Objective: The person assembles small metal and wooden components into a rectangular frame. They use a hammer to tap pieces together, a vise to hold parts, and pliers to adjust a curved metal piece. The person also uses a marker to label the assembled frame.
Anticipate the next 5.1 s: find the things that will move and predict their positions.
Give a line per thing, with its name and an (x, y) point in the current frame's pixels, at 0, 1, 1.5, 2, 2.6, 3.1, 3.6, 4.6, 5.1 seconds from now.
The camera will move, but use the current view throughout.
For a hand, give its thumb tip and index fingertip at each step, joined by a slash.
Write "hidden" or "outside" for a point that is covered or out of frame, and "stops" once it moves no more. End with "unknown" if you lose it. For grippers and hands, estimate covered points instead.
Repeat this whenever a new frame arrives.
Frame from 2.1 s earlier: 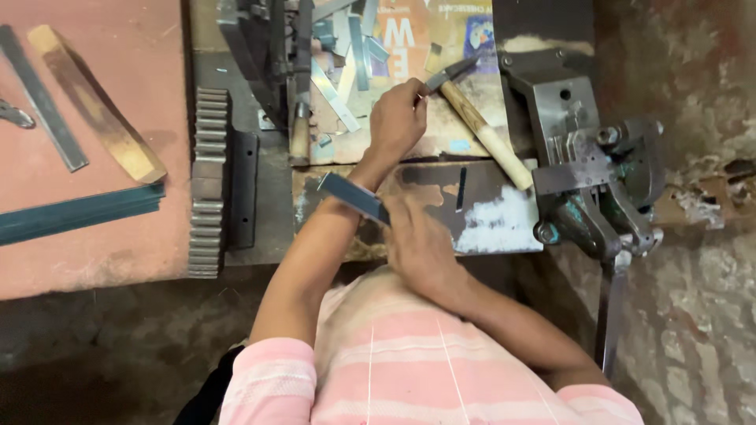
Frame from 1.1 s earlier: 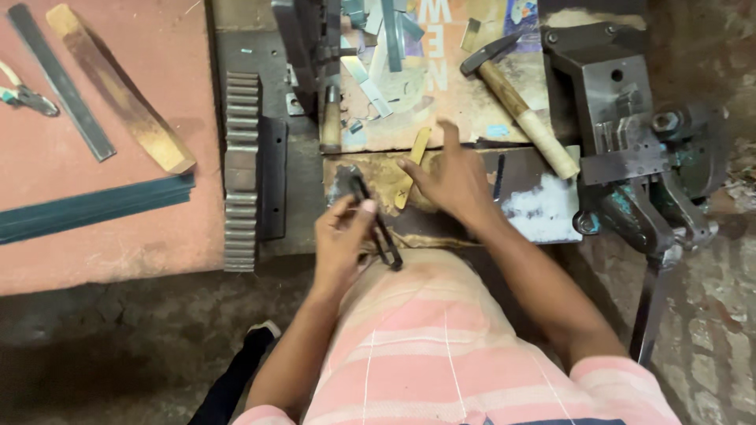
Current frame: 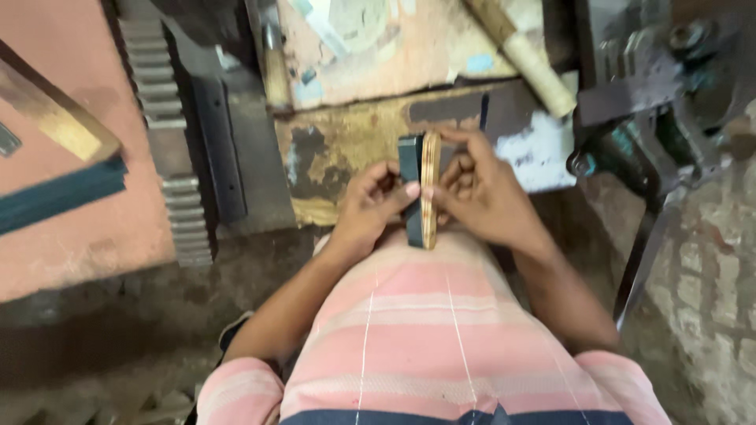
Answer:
bent dark steel strip: (410, 191) (437, 156) (359, 172) (154, 178) (160, 176) (142, 185) (327, 139) (363, 162) (339, 185)
small wooden block marked X: (430, 190) (444, 173) (359, 188) hidden hidden (128, 192) (329, 148) (356, 182) (363, 180)
hammer with wooden handle: (510, 41) (510, 41) (510, 41) outside (184, 170) (334, 154) (442, 109) (419, 30) (419, 30)
left hand: (415, 185)/(410, 177) (409, 218)/(409, 169) (348, 220)/(321, 165) (161, 184)/(141, 163) (171, 187)/(154, 165) (167, 209)/(137, 171) (353, 161)/(328, 117) (364, 161)/(363, 130) (346, 184)/(342, 162)
right hand: (428, 190)/(442, 134) (478, 153)/(471, 113) (399, 166)/(391, 133) outside (241, 148)/(209, 123) (349, 147)/(368, 137) (436, 108)/(451, 103) (382, 146)/(373, 141) (379, 156)/(370, 149)

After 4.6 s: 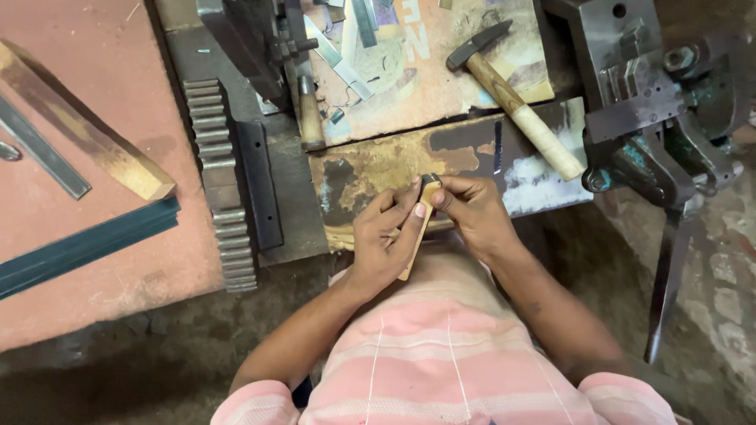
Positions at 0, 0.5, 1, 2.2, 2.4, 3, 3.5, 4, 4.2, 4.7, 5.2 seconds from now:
bent dark steel strip: (416, 210) (395, 231) (424, 214) (557, 294) (554, 290) (557, 291) (443, 219) (453, 127) (563, 75) (638, 58) (622, 63)
small wooden block marked X: (418, 230) (418, 226) (435, 177) hidden hidden (555, 284) (454, 219) (467, 116) (577, 58) (641, 61) (625, 65)
hammer with wooden handle: (517, 109) (517, 109) (528, 137) (611, 373) (594, 361) (564, 369) (507, 214) (502, 113) stops
long steel lever of the bending machine: (665, 283) (665, 283) (665, 283) (665, 283) (665, 283) (665, 283) (665, 283) (665, 283) (665, 283) (622, 362) (606, 354)
left hand: (421, 210)/(420, 183) (402, 230)/(397, 210) (436, 205)/(436, 189) (553, 295)/(552, 289) (551, 295)/(555, 292) (548, 292)/(543, 286) (460, 211)/(457, 187) (462, 138)/(458, 115) (561, 89)/(570, 65) (625, 79)/(639, 76) (614, 83)/(615, 84)
right hand: (431, 195)/(419, 190) (428, 204)/(417, 197) (493, 125)/(508, 118) (576, 343)/(583, 347) (571, 332)/(580, 333) (578, 334)/(572, 344) (497, 180)/(503, 178) (490, 166)/(500, 143) (541, 195)/(561, 180) (590, 377)/(611, 393) (586, 367)/(605, 383)

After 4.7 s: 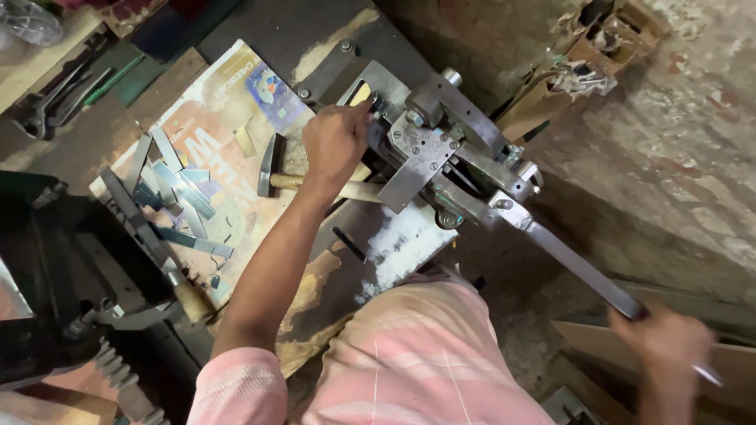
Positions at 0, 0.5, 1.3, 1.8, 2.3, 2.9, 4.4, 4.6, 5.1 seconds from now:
bent dark steel strip: (354, 98) (354, 101) (291, 172) (248, 343) (257, 362) (263, 338) (267, 367) (281, 353) (288, 351)
small wooden block marked X: (359, 97) (359, 100) (304, 156) hidden hidden (256, 336) (259, 363) (275, 350) (281, 351)
hammer with wooden handle: (333, 187) (333, 187) (333, 187) (333, 187) (257, 170) (280, 239) (329, 237) (327, 245) (326, 264)
long steel lever of the bending machine: (614, 297) (603, 292) (554, 274) (388, 351) stops
left hand: (363, 119)/(371, 105) (364, 122)/(369, 116) (304, 177)/(278, 162) (257, 345)/(239, 331) (265, 319)/(253, 313) (277, 345)/(256, 343) (274, 371)/(231, 361) (283, 349)/(266, 341) (288, 356)/(274, 347)
right hand: (615, 310)/(646, 312) (606, 301)/(634, 303) (542, 293)/(558, 266) outside (242, 212)/(230, 190) (237, 287)/(260, 285) (316, 270)/(314, 249) (313, 272)/(298, 264) (300, 341)/(288, 327)

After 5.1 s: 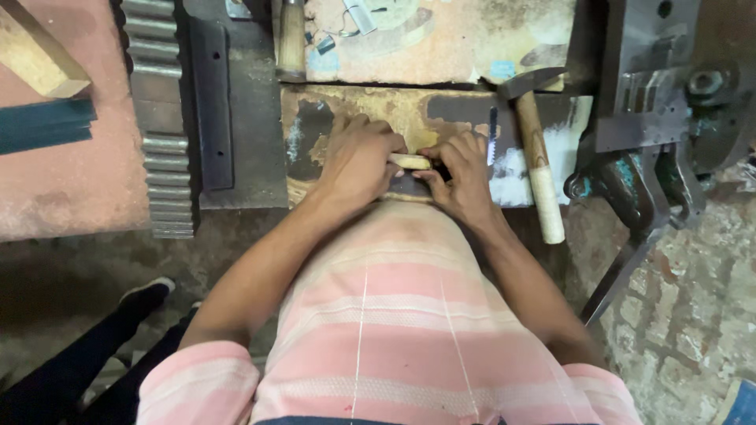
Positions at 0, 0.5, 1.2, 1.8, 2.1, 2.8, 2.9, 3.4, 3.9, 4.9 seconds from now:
bent dark steel strip: (404, 169) (371, 161) (338, 166) (353, 204) (357, 205) (42, 117) (61, 105) (60, 92) (60, 101) (395, 194)
small wooden block marked X: (402, 162) (370, 151) (333, 154) (355, 195) (361, 194) hidden hidden hidden hidden (384, 179)
hammer with wooden handle: (537, 159) (537, 159) (537, 159) (537, 159) (537, 159) (512, 123) (508, 134) (259, 122) (297, 136) (545, 93)
left hand: (398, 172)/(400, 152) (347, 167)/(355, 140) (308, 184)/(265, 152) (308, 200)/(298, 172) (313, 199)/(298, 155) (73, 102)/(21, 101) (86, 93)/(30, 87) (70, 83)/(42, 75) (67, 88)/(33, 72) (368, 182)/(324, 129)
right hand: (414, 173)/(425, 154) (438, 168)/(444, 168) (396, 185)/(405, 140) (399, 226)/(402, 187) (412, 215)/(410, 187) (488, 109)/(509, 97) (473, 105)/(495, 92) (188, 132)/(169, 95) (220, 141)/(193, 112) (420, 204)/(431, 167)

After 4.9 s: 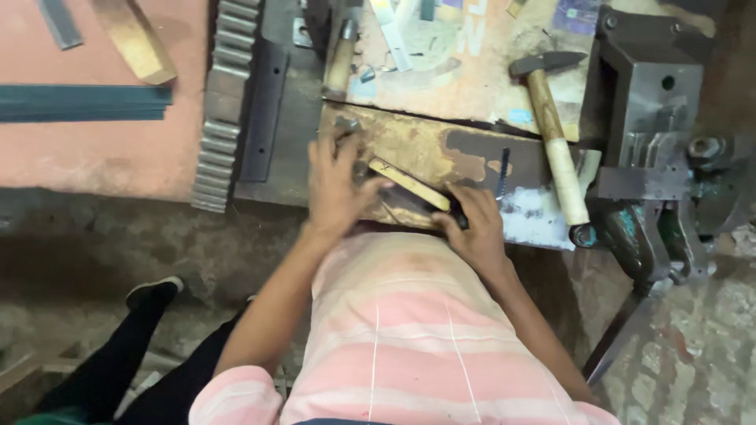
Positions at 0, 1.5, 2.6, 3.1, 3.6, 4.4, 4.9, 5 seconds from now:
bent dark steel strip: (416, 198) (441, 244) (458, 251) (422, 213) (431, 203) (408, 169) (423, 166) (431, 162)
small wooden block marked X: (409, 184) (440, 239) (457, 247) (432, 226) (443, 219) hidden hidden hidden
hammer with wooden handle: (555, 142) (555, 142) (555, 142) (555, 142) (555, 142) (551, 131) (517, 203) (522, 208)
left hand: (395, 184)/(368, 131) (420, 237)/(427, 216) (452, 265)/(455, 232) (443, 205)/(431, 174) (447, 207)/(432, 179) (420, 174)/(410, 149) (430, 171)/(426, 143) (432, 173)/(429, 145)
right hand: (436, 211)/(451, 180) (477, 268)/(475, 234) (489, 254)/(500, 229) (454, 252)/(433, 253) (464, 244)/(443, 255) (518, 100)/(535, 90) (471, 188)/(477, 177) (472, 195)/(473, 186)

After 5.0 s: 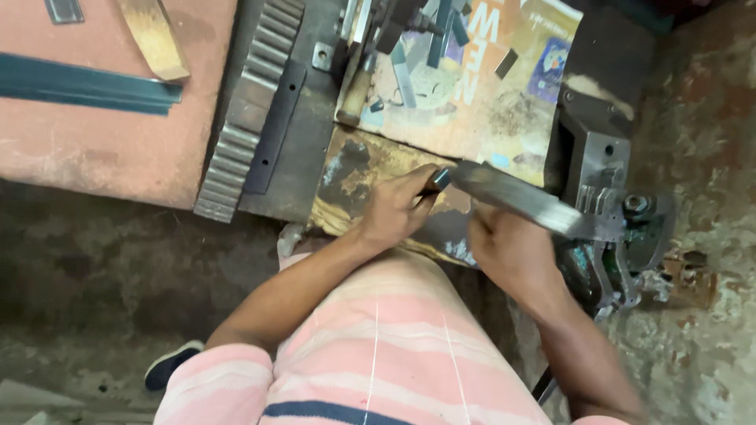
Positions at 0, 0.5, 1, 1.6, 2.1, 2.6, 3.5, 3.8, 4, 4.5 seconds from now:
bent dark steel strip: (433, 184) (435, 204) (430, 213) (394, 200) (415, 221) (421, 232) (440, 184) (456, 187) (476, 158) (614, 241)
small wooden block marked X: hidden hidden hidden (394, 198) (408, 228) (404, 238) (381, 256) (393, 245) (412, 230) (472, 248)
hammer with wooden handle: (502, 236) (499, 242) (497, 259) (530, 211) stops
long steel lever of the bending machine: (546, 384) (546, 384) (546, 384) (546, 384) (546, 384) (546, 384) (546, 384) (546, 384) (546, 384) outside
left hand: (431, 194)/(435, 168) (431, 208)/(439, 181) (431, 212)/(438, 187) (411, 185)/(394, 164) (419, 208)/(422, 193) (420, 215)/(416, 209) (442, 161)/(438, 147) (455, 156)/(450, 144) (483, 143)/(478, 129) (601, 246)/(615, 249)
right hand: (472, 218)/(474, 209) (482, 225)/(488, 221) (482, 216)/(486, 212) (407, 237)/(409, 218) (412, 265)/(410, 249) (417, 272)/(419, 256) (423, 244)/(437, 221) (429, 261)/(432, 246) (444, 256)/(448, 250) (504, 401)/(516, 414)

